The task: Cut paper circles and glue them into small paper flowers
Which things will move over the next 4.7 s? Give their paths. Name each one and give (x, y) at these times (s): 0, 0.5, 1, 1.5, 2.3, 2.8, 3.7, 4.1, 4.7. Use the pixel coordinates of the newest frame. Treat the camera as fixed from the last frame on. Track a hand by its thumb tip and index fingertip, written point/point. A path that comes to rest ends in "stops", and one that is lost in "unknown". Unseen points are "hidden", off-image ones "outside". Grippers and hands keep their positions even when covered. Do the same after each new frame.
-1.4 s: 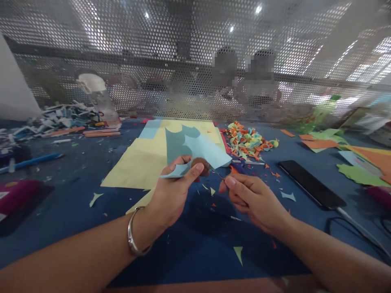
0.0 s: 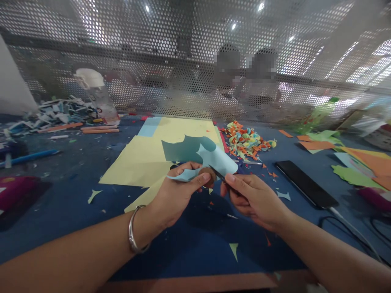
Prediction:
small thread snips: (225, 179) (224, 179) (225, 179) (227, 177) (228, 175) (229, 173) (239, 174) (240, 174) (238, 177)
scalloped light blue paper sheet: (199, 154) (197, 153) (199, 155) (202, 155) (203, 155) (205, 157) (210, 165) stops
small brown disc template: (207, 175) (206, 175) (205, 176) (204, 173) (207, 176) (206, 175) (221, 190) stops
left hand: (212, 175)/(205, 176) (211, 172)/(207, 176) (212, 174)/(209, 177) (213, 175)/(209, 184) (214, 177)/(210, 186) (214, 177)/(210, 183) (228, 204)/(221, 192) (225, 201)/(216, 190) (226, 188)/(216, 190)
right hand: (224, 174)/(225, 196) (224, 175)/(226, 196) (224, 177)/(227, 196) (226, 175)/(228, 195) (228, 176)/(230, 196) (228, 173)/(230, 193) (227, 184)/(232, 185) (229, 182)/(232, 184) (226, 184)/(230, 188)

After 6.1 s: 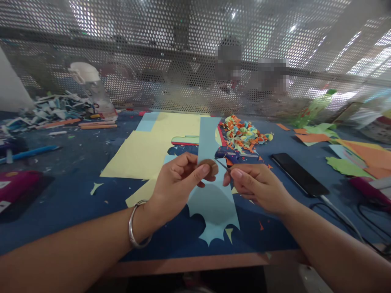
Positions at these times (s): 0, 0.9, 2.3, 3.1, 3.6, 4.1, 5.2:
small thread snips: (227, 168) (227, 171) (224, 174) (223, 175) (222, 177) (223, 167) (230, 170)
small brown disc template: (208, 169) (210, 171) (202, 172) (202, 173) (203, 175) (206, 177) (210, 173)
light blue paper strip: (209, 138) (220, 144) (230, 159) (228, 162) (230, 168) (230, 188) (228, 200)
left hand: (210, 165)/(201, 170) (212, 170)/(206, 173) (208, 175)/(202, 175) (208, 179)/(203, 179) (207, 184)/(206, 184) (210, 184)/(211, 185) (216, 173)/(212, 177)
right hand: (232, 170)/(227, 187) (230, 173)/(230, 192) (226, 176)/(229, 193) (223, 179)/(227, 194) (222, 183)/(229, 196) (225, 174)/(227, 186) (220, 177)/(224, 181)

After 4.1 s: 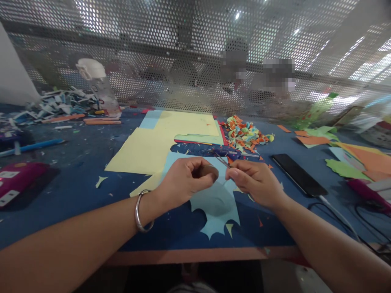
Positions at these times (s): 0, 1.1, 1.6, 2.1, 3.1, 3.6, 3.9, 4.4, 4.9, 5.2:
small brown disc template: (209, 173) (213, 169) (211, 165) (212, 165) (212, 166) (212, 167) (212, 166) (212, 167) (209, 168) (209, 170)
light blue paper strip: (232, 184) (230, 196) stops
left hand: (213, 180)/(213, 180) (219, 169)/(216, 173) (217, 165)/(216, 167) (217, 165)/(215, 167) (216, 165)/(214, 167) (215, 165)/(215, 169) (217, 165)/(216, 168) (217, 167)/(214, 170) (216, 167)/(211, 172) (218, 170)/(213, 174)
right hand: (228, 170)/(229, 182) (223, 173)/(226, 178) (226, 173)/(228, 185) (229, 170)/(228, 183) (230, 173)/(231, 187) (230, 174)/(234, 189) stops

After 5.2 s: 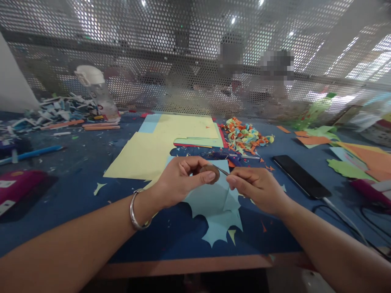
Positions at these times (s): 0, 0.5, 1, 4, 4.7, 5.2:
small thread snips: (228, 173) (232, 162) (235, 159) (238, 166) (236, 167) (232, 173)
scalloped light blue paper sheet: (211, 200) (211, 200) (211, 200) hidden (157, 139) (157, 139)
small brown disc template: (210, 174) (215, 190) (192, 203) (198, 176) stops
left hand: (218, 175)/(213, 179) (222, 194)/(209, 199) (199, 197)/(188, 196) unknown
right hand: (227, 178)/(236, 192) (235, 160)/(238, 173) (233, 161)/(242, 172) (236, 174)/(233, 165) (234, 175)/(231, 167) (231, 179)/(228, 176)

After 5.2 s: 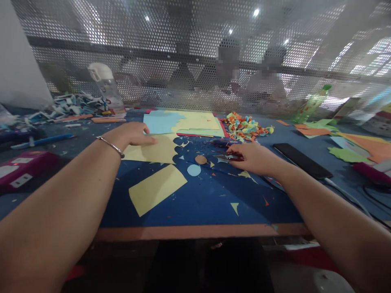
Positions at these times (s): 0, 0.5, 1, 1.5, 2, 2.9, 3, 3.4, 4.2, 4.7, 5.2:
small thread snips: (233, 156) (234, 156) (234, 152) (236, 139) (250, 137) (267, 112) (268, 113) (262, 116) (212, 156) (214, 142) (161, 145)
scalloped yellow paper sheet: (148, 148) (152, 149) (159, 132) (183, 114) (217, 114) (221, 119) (220, 121) (214, 119) (164, 78) (119, 58) (77, 53)
left hand: (159, 140)/(150, 133) (161, 164)/(174, 145) (162, 144)/(167, 134) (173, 121)/(185, 116) (206, 139)/(224, 130) (194, 118)/(178, 85) (179, 102)/(174, 92) (201, 137)/(201, 132) (167, 100)/(171, 105) (138, 92)/(143, 93) (110, 89)/(115, 91)
right hand: (232, 161)/(229, 160) (230, 161)/(232, 162) (228, 157)/(230, 157) (228, 143)/(232, 146) (240, 114)/(245, 127) (247, 121)/(253, 123) (248, 121)/(255, 122) (245, 124)/(248, 123) (207, 160)/(206, 160) (205, 147)/(206, 150) (152, 153)/(163, 145)

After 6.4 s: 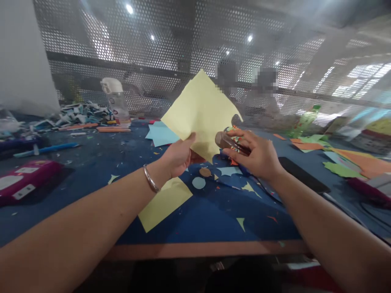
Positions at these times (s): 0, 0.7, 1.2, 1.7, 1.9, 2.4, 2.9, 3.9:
small thread snips: (235, 145) (228, 166) (231, 170) (239, 146) (237, 145) (234, 141) (226, 147) (229, 145)
scalloped yellow paper sheet: (202, 114) (218, 130) (217, 132) (204, 103) (210, 105) (188, 97) (176, 108) (184, 117)
larger brown disc template: (222, 139) (214, 162) (214, 167) (215, 147) (219, 151) (212, 145) (208, 140) (216, 140)
left hand: (198, 133)/(206, 139) (210, 144)/(215, 157) (219, 162)/(220, 159) (217, 147)/(214, 142) (223, 149)/(220, 149) (216, 144)/(213, 137) (212, 138)/(209, 136) (216, 142)/(215, 139)
right hand: (223, 153)/(225, 138) (223, 174)/(214, 155) (223, 176)/(214, 157) (227, 150)/(235, 159) (225, 152)/(234, 160) (237, 140)/(231, 156) (228, 144)/(225, 160) (230, 142)/(230, 163)

